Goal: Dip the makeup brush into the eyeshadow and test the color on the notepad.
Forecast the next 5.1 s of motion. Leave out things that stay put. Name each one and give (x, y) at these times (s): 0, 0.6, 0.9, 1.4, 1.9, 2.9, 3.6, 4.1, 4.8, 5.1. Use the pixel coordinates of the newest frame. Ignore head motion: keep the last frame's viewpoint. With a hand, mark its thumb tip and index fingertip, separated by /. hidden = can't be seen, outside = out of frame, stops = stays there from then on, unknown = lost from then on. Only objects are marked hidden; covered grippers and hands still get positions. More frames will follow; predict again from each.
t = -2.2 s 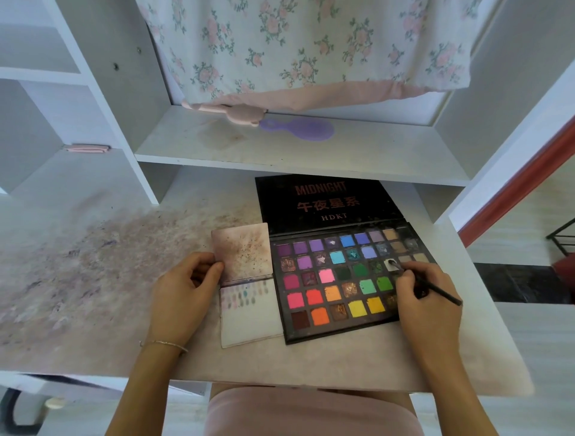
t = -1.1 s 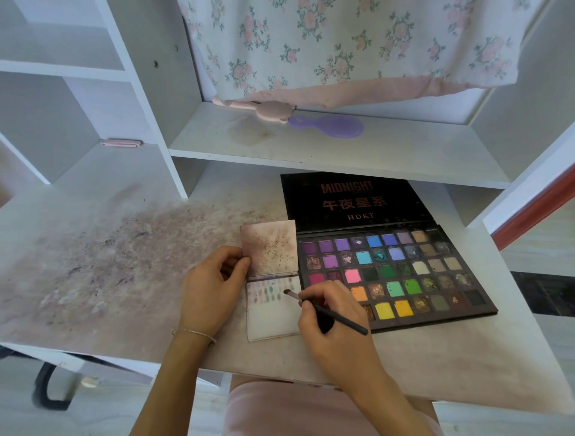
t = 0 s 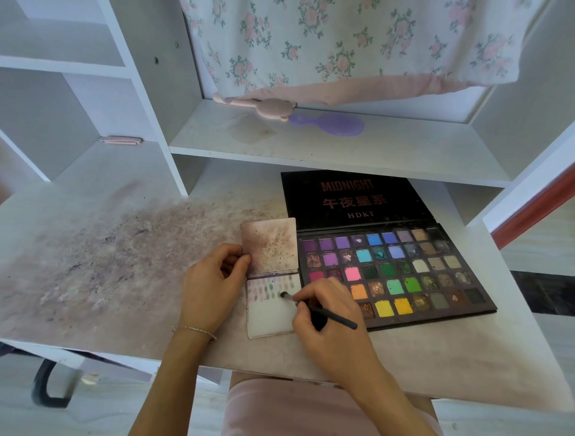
black-handled makeup brush: (319, 310) (400, 297) (466, 281) (488, 255) (474, 255) (345, 282) (318, 286) (318, 288) (317, 288) (362, 284)
right hand: (298, 304)/(293, 303) (369, 277)/(361, 271) (434, 268)/(426, 259) (461, 256)/(451, 256) (454, 256)/(444, 258) (316, 282)/(309, 286) (293, 288)/(288, 283) (296, 289)/(289, 284) (296, 291)/(289, 289) (329, 280)/(318, 278)

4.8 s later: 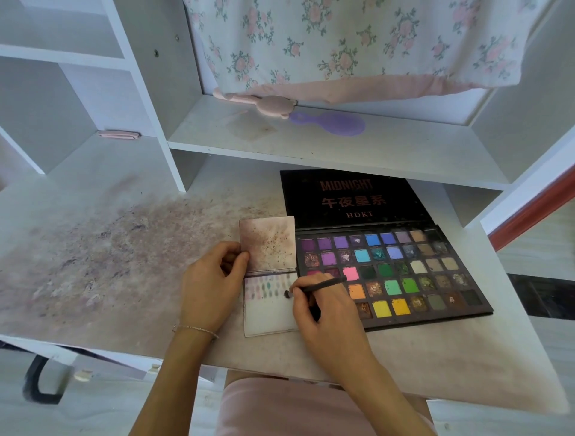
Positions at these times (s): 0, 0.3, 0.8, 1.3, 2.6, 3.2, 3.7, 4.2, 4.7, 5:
black-handled makeup brush: (315, 287) (360, 284) (471, 278) (496, 268) (367, 284) (325, 290) (324, 290) (355, 283) (367, 283) (381, 282)
left hand: (244, 252)/(249, 251) (243, 252)/(248, 251) (243, 247)/(248, 247) (245, 249)/(246, 245) (246, 249)/(250, 249) (246, 250)/(248, 249) (246, 249)/(249, 247) (244, 253)/(245, 240) (263, 333)/(243, 299) (279, 327)/(257, 298)
right hand: (294, 290)/(287, 287) (327, 279)/(316, 277) (436, 269)/(432, 267) (467, 262)/(462, 262) (335, 282)/(329, 281) (298, 290)/(293, 286) (298, 289)/(294, 285) (324, 281)/(315, 284) (333, 281)/(323, 285) (345, 279)/(339, 285)

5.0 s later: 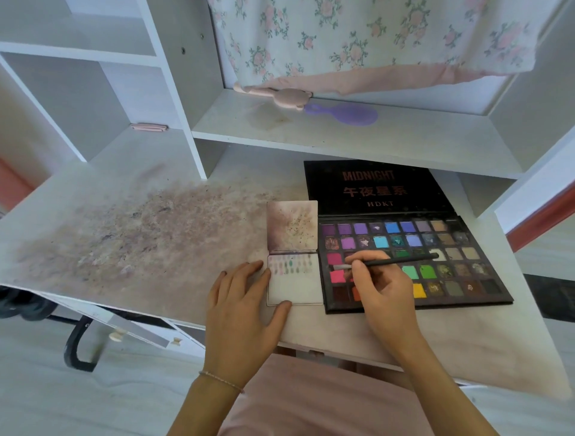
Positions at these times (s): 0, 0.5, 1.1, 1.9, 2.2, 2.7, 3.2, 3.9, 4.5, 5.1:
black-handled makeup brush: (383, 262) (399, 259) (391, 264) (321, 273) (320, 273) (320, 273) (320, 272) (350, 266) (424, 273) (420, 274)
left hand: (286, 300)/(268, 275) (295, 295)/(280, 274) (289, 293)/(280, 274) (281, 301)/(285, 293) (281, 300)/(285, 293) (278, 300)/(285, 293) (278, 300)/(284, 293) (279, 301)/(285, 294) (281, 300)/(283, 292) (285, 299)/(267, 268)
right hand: (350, 259)/(343, 263) (371, 265)/(363, 265) (364, 271)/(355, 270) (293, 272)/(292, 274) (295, 275)/(292, 276) (296, 275)/(292, 274) (296, 274)/(291, 274) (319, 261)/(314, 258) (394, 273)/(385, 269) (391, 274)/(385, 274)

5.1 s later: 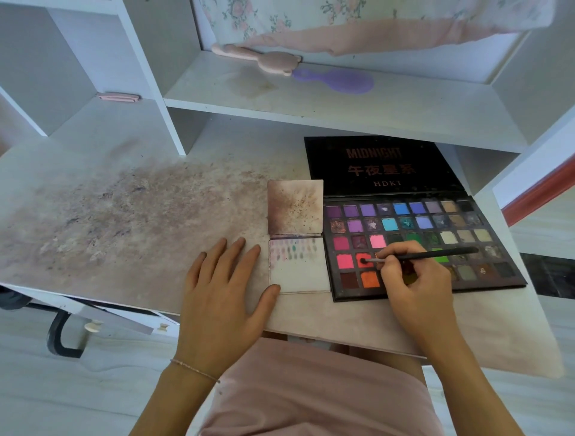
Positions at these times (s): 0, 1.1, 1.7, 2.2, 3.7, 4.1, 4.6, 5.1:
black-handled makeup brush: (419, 255) (314, 255) (313, 256) (320, 254) (438, 268) (426, 266) (337, 253) (331, 256)
right hand: (387, 256)/(380, 256) (288, 256)/(282, 257) (288, 256)/(281, 257) (291, 256)/(288, 260) (404, 257)/(399, 259) (389, 257)/(387, 255) (311, 251)/(311, 253) (307, 253)/(306, 257)

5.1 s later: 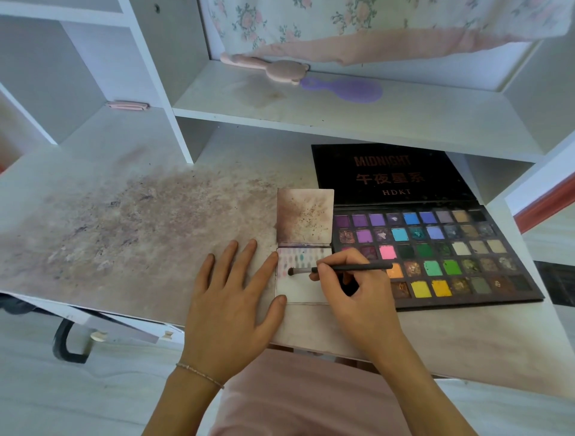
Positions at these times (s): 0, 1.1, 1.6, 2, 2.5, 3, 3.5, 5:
black-handled makeup brush: (341, 268) (340, 267) (376, 266) (466, 272) (480, 282) (480, 282) (479, 281) (339, 266)
left hand: (279, 296)/(270, 259) (279, 296)/(269, 260) (278, 295)/(270, 259) (290, 298)/(271, 259) (298, 286)/(274, 249) stops
right hand: (315, 264)/(315, 269) (316, 263)/(315, 270) (354, 256)/(347, 255) (438, 254)/(431, 253) (437, 266)/(435, 262) (433, 273)/(441, 273) (434, 272)/(439, 272) (313, 267)/(310, 265)

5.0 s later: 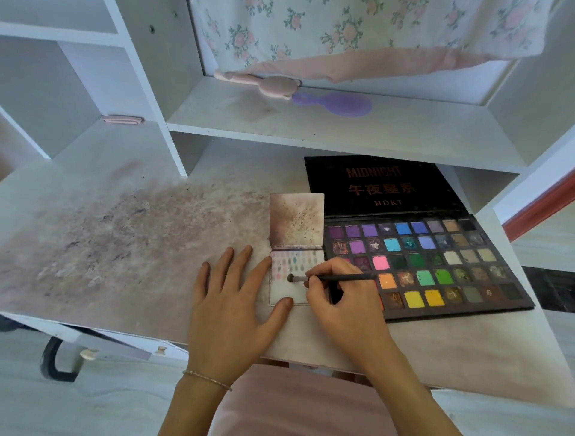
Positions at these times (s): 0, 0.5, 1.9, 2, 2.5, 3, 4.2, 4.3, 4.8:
black-handled makeup brush: (332, 278) (332, 277) (493, 305) (491, 304) (482, 301) (458, 300) (333, 283) (335, 285) (341, 287)
right hand: (307, 278)/(304, 277) (307, 278)/(304, 275) (453, 288)/(449, 278) (451, 287)/(448, 279) (444, 286)/(440, 281) (417, 281)/(415, 282) (311, 279)/(308, 277) (312, 281)/(309, 278) (314, 283)/(312, 284)

